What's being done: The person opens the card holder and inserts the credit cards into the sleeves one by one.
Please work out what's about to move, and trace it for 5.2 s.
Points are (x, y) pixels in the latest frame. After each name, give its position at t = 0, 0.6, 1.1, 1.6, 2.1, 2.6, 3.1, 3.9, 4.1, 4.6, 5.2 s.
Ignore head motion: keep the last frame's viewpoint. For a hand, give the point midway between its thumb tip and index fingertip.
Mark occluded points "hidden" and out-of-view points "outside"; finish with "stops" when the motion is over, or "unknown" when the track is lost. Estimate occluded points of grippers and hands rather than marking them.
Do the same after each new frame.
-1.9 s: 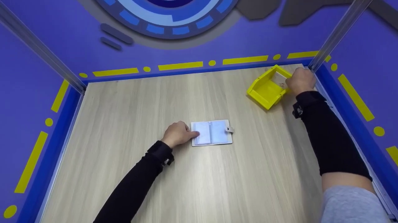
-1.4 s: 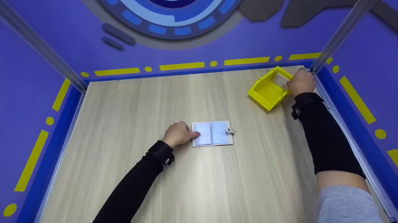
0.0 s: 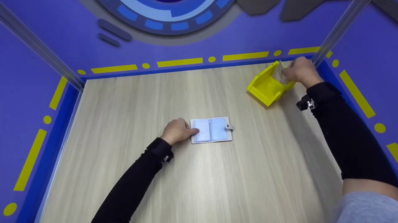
pale pink credit card: (280, 73) (247, 76) (223, 108) (217, 123) (217, 126) (216, 126) (215, 126) (215, 127) (215, 125) (211, 127) (208, 128)
right hand: (288, 76) (256, 85) (234, 114) (228, 129) (229, 131) (227, 133) (226, 134) (226, 133) (226, 133) (224, 134) (220, 136)

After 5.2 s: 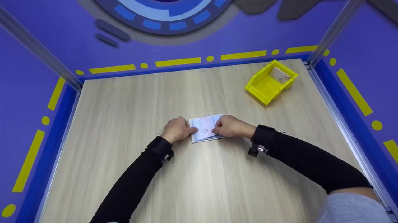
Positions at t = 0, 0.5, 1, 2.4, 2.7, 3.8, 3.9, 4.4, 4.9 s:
right hand: (219, 135) (216, 135) (215, 134) (222, 118) (222, 119) (221, 118) (221, 118) (216, 115) (206, 118)

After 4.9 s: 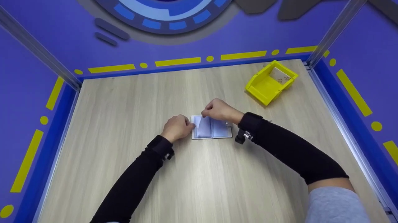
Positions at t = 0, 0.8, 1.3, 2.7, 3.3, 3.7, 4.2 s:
right hand: (206, 118) (205, 116) (217, 104) (291, 75) (294, 75) (294, 74) (285, 73)

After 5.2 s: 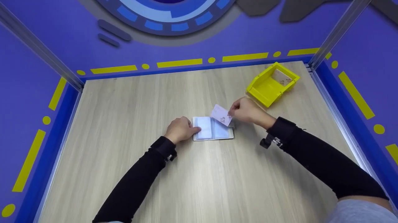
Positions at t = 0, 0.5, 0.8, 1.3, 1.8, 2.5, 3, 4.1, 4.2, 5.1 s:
pale pink credit card: (221, 115) (221, 120) (221, 121) (219, 122) (217, 123) (212, 125) (210, 125) (208, 126) (209, 126) (205, 126)
right hand: (233, 116) (232, 121) (233, 123) (232, 125) (230, 127) (225, 130) (224, 130) (222, 132) (222, 132) (217, 132)

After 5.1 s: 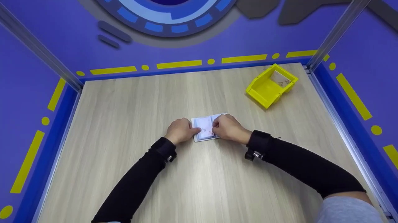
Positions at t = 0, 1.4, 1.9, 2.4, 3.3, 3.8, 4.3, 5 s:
right hand: (216, 133) (229, 128) (235, 124) (243, 118) (211, 118) (204, 124) (207, 130) (220, 120)

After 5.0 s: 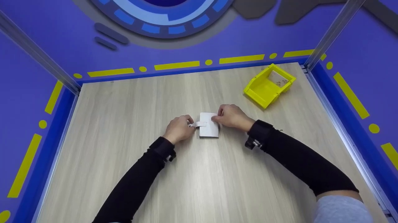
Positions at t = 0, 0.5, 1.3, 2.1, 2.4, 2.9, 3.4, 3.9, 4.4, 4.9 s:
white card holder with clear sleeves: (209, 125) (208, 126) (215, 108) (208, 120) (207, 121) stops
left hand: (196, 128) (193, 130) (191, 131) (194, 132) (194, 131) (200, 130) (203, 127) (201, 126) (204, 130) (204, 131)
right hand: (218, 120) (213, 120) (216, 103) (205, 124) (207, 121) (224, 122) (223, 125) (221, 130) (224, 121) (221, 121)

